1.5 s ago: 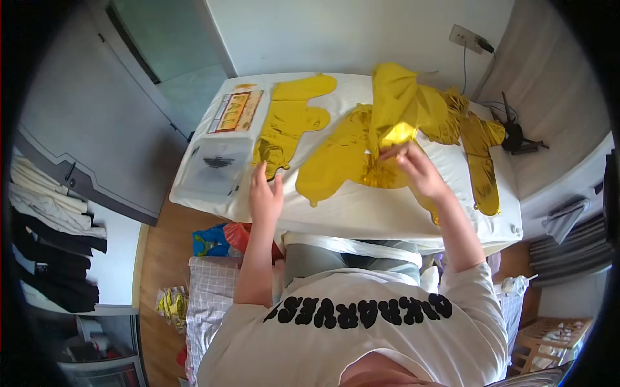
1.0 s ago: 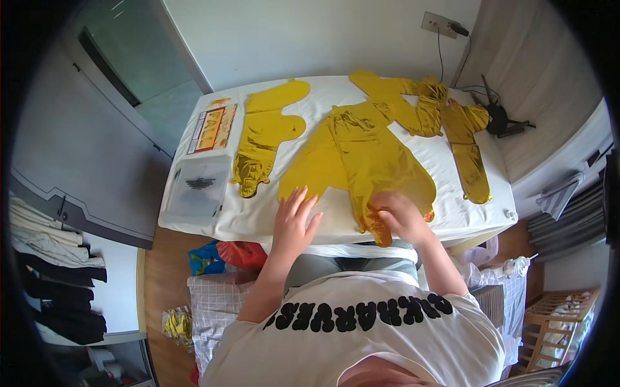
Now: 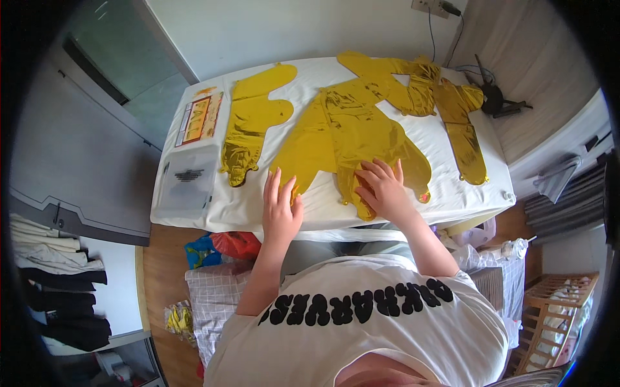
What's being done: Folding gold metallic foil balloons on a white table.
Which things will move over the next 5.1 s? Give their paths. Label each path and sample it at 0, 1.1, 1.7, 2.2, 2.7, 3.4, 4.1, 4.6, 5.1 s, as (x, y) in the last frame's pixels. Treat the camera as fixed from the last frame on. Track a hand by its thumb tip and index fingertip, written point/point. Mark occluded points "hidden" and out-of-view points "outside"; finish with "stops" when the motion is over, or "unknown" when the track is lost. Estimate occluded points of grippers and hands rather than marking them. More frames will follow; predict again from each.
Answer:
gold foil letter L balloon: (459, 126) (459, 126) (459, 126) (467, 128) (462, 128) (463, 129) (464, 127) (468, 133) (473, 117)
left hand: (297, 197)/(294, 178) (296, 199)/(294, 187) (405, 205)/(413, 195) (467, 153)/(468, 147) (465, 160)/(464, 157) (463, 156)/(462, 151) (463, 171)/(480, 164) (464, 173)/(467, 165) (463, 174)/(475, 152)
right hand: (360, 189)/(360, 173) (361, 200)/(358, 192) (470, 190)/(469, 182) (468, 183)/(468, 176) (474, 171)/(476, 169) (470, 175)/(471, 174) (476, 167)/(474, 169) (483, 137)/(484, 137) (485, 105)/(486, 104)

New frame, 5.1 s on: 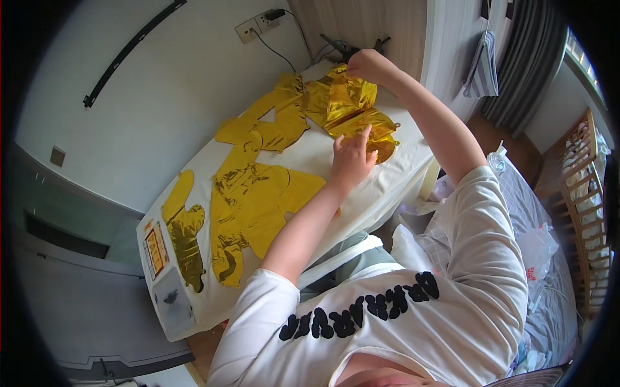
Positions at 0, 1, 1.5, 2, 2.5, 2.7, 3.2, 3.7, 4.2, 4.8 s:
gold foil letter L balloon: (347, 97) (347, 15) (300, 247) (309, 292) (308, 301) (281, 274) (284, 206) (254, 226) (286, 231) (264, 203)
left hand: (374, 154)/(369, 127) (367, 139)/(354, 125) (322, 141)/(374, 134) (458, 297)/(462, 310) (457, 309)/(461, 314) (444, 282)/(450, 290) (285, 237)/(311, 215) (283, 277)/(285, 267) (280, 273)/(283, 254) (247, 192)/(224, 183)
right hand: (346, 77)/(349, 74) (391, 59)/(398, 52) (385, 262)/(383, 254) (315, 253)/(328, 272) (305, 269)/(298, 267) (305, 252)/(285, 233) (307, 191)/(294, 161) (347, 174)/(297, 155) (323, 158)/(292, 171) (285, 186)/(282, 180)

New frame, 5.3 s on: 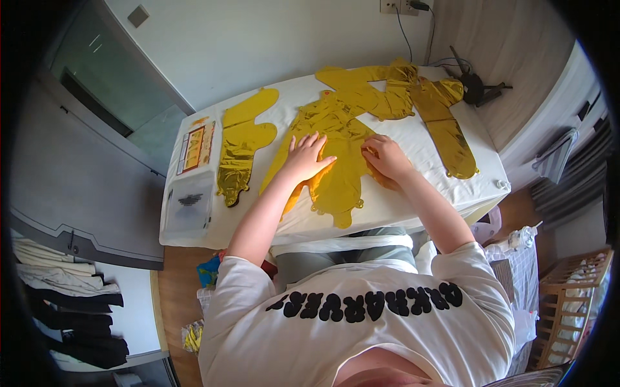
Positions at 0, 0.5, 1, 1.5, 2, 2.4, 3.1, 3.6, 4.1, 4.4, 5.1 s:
left hand: (333, 158)/(322, 135) (319, 150)/(313, 128) (314, 147)/(308, 128) (312, 149)/(308, 129) (316, 152)/(307, 128) stops
right hand: (366, 153)/(365, 148) (367, 153)/(367, 148) (369, 156)/(368, 149) (370, 155)/(367, 148) (371, 155)/(368, 148) (371, 155)/(368, 149) (371, 155)/(369, 148) (372, 154)/(369, 148) (378, 134)/(375, 132) (370, 93)/(376, 91) (363, 86)/(374, 79)

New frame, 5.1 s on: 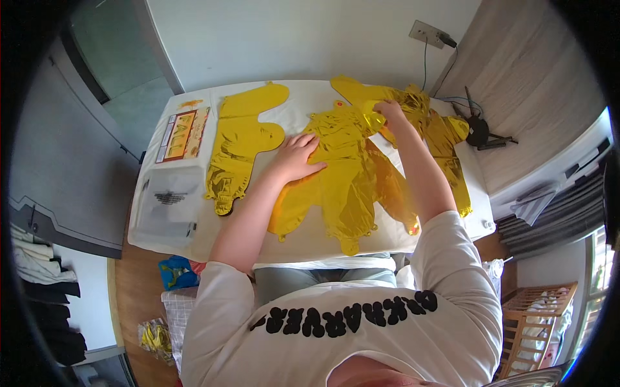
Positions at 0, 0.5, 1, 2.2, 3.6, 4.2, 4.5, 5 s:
gold foil letter L balloon: (345, 172) (332, 177) (340, 177) (344, 179) stops
right hand: (370, 106)/(380, 100) (322, 113)/(331, 102) (342, 117)/(340, 110) (331, 117)/(333, 102) (391, 180)/(394, 174) (393, 178)/(394, 179) (392, 162)/(381, 165) (359, 168)/(351, 155)

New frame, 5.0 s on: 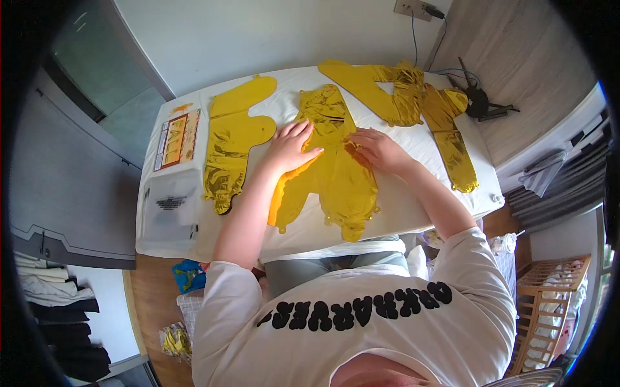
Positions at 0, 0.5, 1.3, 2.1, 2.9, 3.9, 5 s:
left hand: (320, 152)/(310, 123) (321, 151)/(309, 123) (319, 152)/(309, 123) (318, 152)/(310, 123) (340, 123)/(342, 107) (345, 119)/(350, 103) (322, 222)/(313, 205)
right hand: (361, 150)/(352, 137) (352, 150)/(346, 136) (337, 156)/(345, 130) unknown

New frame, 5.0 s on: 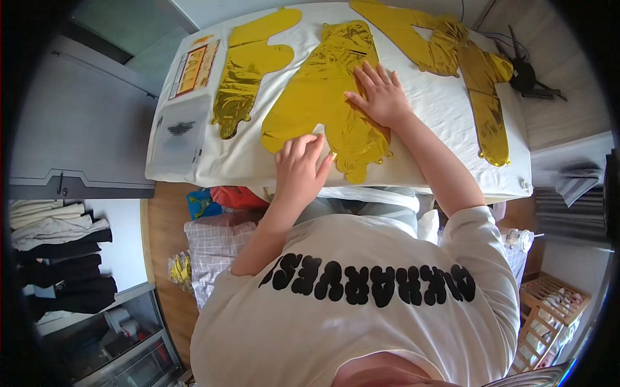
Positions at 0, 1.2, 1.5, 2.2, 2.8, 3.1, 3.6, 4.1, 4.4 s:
gold foil letter A balloon: (320, 104) (320, 104) (320, 104) (320, 104) (320, 104) (320, 104) (320, 104) (327, 96) (337, 98)
left hand: (330, 157)/(323, 138) (343, 135)/(343, 119) (343, 136)/(342, 109) (339, 136)/(340, 98) (337, 145)/(341, 95) (334, 152)/(341, 93) (311, 139)/(281, 94) (281, 130)/(268, 112) (290, 107)/(262, 81)
right hand: (348, 96)/(360, 67) (344, 96)/(358, 65) (343, 96)/(358, 65) (344, 97)/(358, 66) (341, 103)/(359, 64) (340, 108)/(359, 65) stops

